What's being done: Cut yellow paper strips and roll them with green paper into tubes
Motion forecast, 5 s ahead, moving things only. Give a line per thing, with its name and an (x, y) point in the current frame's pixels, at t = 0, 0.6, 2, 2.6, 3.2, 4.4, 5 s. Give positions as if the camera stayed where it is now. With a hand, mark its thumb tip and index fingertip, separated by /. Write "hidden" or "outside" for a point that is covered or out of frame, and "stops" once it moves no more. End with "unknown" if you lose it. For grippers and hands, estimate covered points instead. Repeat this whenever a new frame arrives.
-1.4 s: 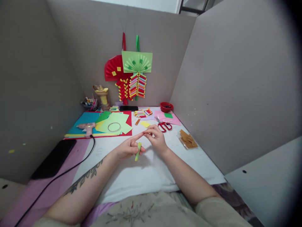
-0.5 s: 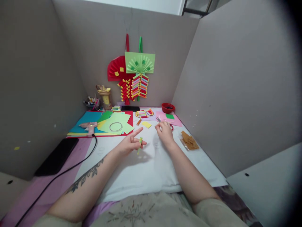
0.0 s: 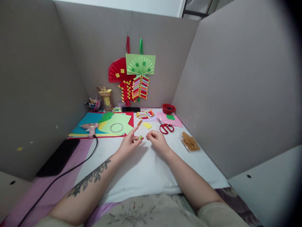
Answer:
green paper tube with yellow ends: (140, 138) (141, 139) (141, 142) (136, 136) stops
left hand: (143, 140)/(137, 127) (143, 141)/(138, 127) (143, 144)/(138, 129) (139, 135)/(133, 126) stops
right hand: (147, 136)/(147, 137) (143, 138)/(143, 138) (142, 141)/(143, 141) (142, 138)/(142, 136) (139, 140)/(143, 139) (139, 139)/(141, 141) (140, 137)/(142, 139)

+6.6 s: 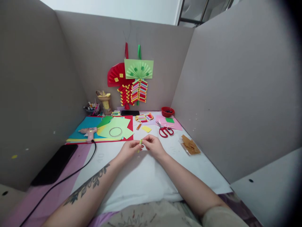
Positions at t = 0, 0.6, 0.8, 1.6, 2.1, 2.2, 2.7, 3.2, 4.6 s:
green paper tube with yellow ends: (140, 144) (136, 141) (135, 140) (138, 142) (137, 140) (137, 140) (137, 141) (137, 142) (142, 115)
left hand: (143, 145)/(145, 146) (140, 142)/(137, 141) (138, 140)/(135, 139) (140, 143)/(138, 140) (138, 141)/(136, 138) (138, 141)/(136, 139) (139, 142)/(136, 139) (139, 142)/(137, 139) (137, 143)/(138, 141)
right hand: (142, 141)/(144, 142) (147, 137)/(148, 139) (144, 140)/(143, 138) (142, 143)/(141, 141) (143, 141)/(144, 141) (143, 140)/(144, 141) (142, 141)/(145, 141) (143, 141)/(145, 139) (145, 116)/(144, 115)

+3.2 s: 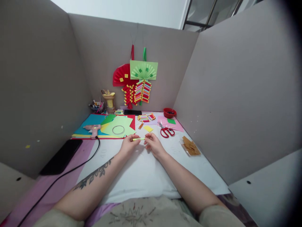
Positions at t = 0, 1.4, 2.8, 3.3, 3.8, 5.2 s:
green paper tube with yellow ends: (139, 139) (144, 114) hidden hidden hidden hidden
small light green paper square: hidden (128, 131) (128, 132) (137, 139) (139, 148) (142, 147)
left hand: (141, 140)/(138, 137) (139, 140)/(140, 139) (122, 139)/(125, 140) (131, 141)/(133, 144) (134, 142)/(136, 134) (137, 143)/(137, 143)
right hand: (145, 139)/(147, 137) (147, 116)/(146, 115) (130, 135)/(133, 129) (143, 135)/(143, 138) (143, 143)/(144, 143) (148, 131)/(150, 128)

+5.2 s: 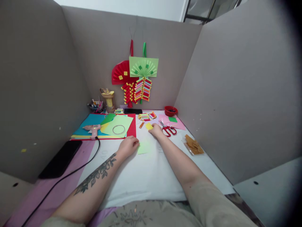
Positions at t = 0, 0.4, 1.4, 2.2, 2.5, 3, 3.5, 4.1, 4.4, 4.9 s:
small yellow paper: (149, 127) (141, 136) stops
left hand: (138, 144)/(138, 144) (139, 137)/(139, 136) (138, 134)/(138, 130) (139, 136)/(140, 138) (139, 135)/(138, 138) (138, 135)/(138, 138) (137, 136)/(137, 137) (139, 137)/(141, 136) (141, 138)/(142, 139) (138, 139)/(138, 141)
right hand: (149, 131)/(151, 127) (145, 135)/(143, 133) (147, 132)/(145, 133) (146, 136)/(144, 136) (147, 135)/(145, 136) (148, 134)/(147, 136) (148, 134)/(147, 135) (148, 135)/(148, 133) (148, 135)/(145, 135) (151, 139)/(148, 140)

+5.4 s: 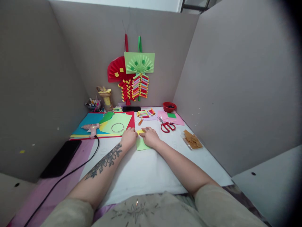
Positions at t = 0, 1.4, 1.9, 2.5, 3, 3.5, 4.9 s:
right hand: (144, 137)/(139, 136) (152, 136)/(147, 134) (147, 136)/(142, 134) (150, 137)/(147, 135) (145, 139)/(140, 136) (151, 138)/(146, 135) (165, 127)/(167, 124)

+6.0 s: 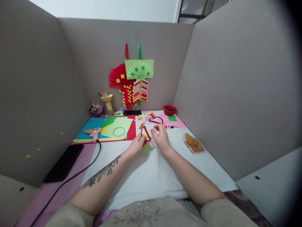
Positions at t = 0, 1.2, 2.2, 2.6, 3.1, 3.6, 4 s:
red-handled scissors: (148, 124) (161, 127) (158, 136) stops
left hand: (146, 136)/(146, 140) (144, 126)/(143, 124) (144, 137)/(146, 137) (144, 137)/(146, 137) (143, 137)/(146, 137) (144, 137)/(146, 137) (140, 134)/(143, 134)
right hand: (153, 131)/(153, 128) (165, 132)/(161, 129) (164, 138)/(159, 138) stops

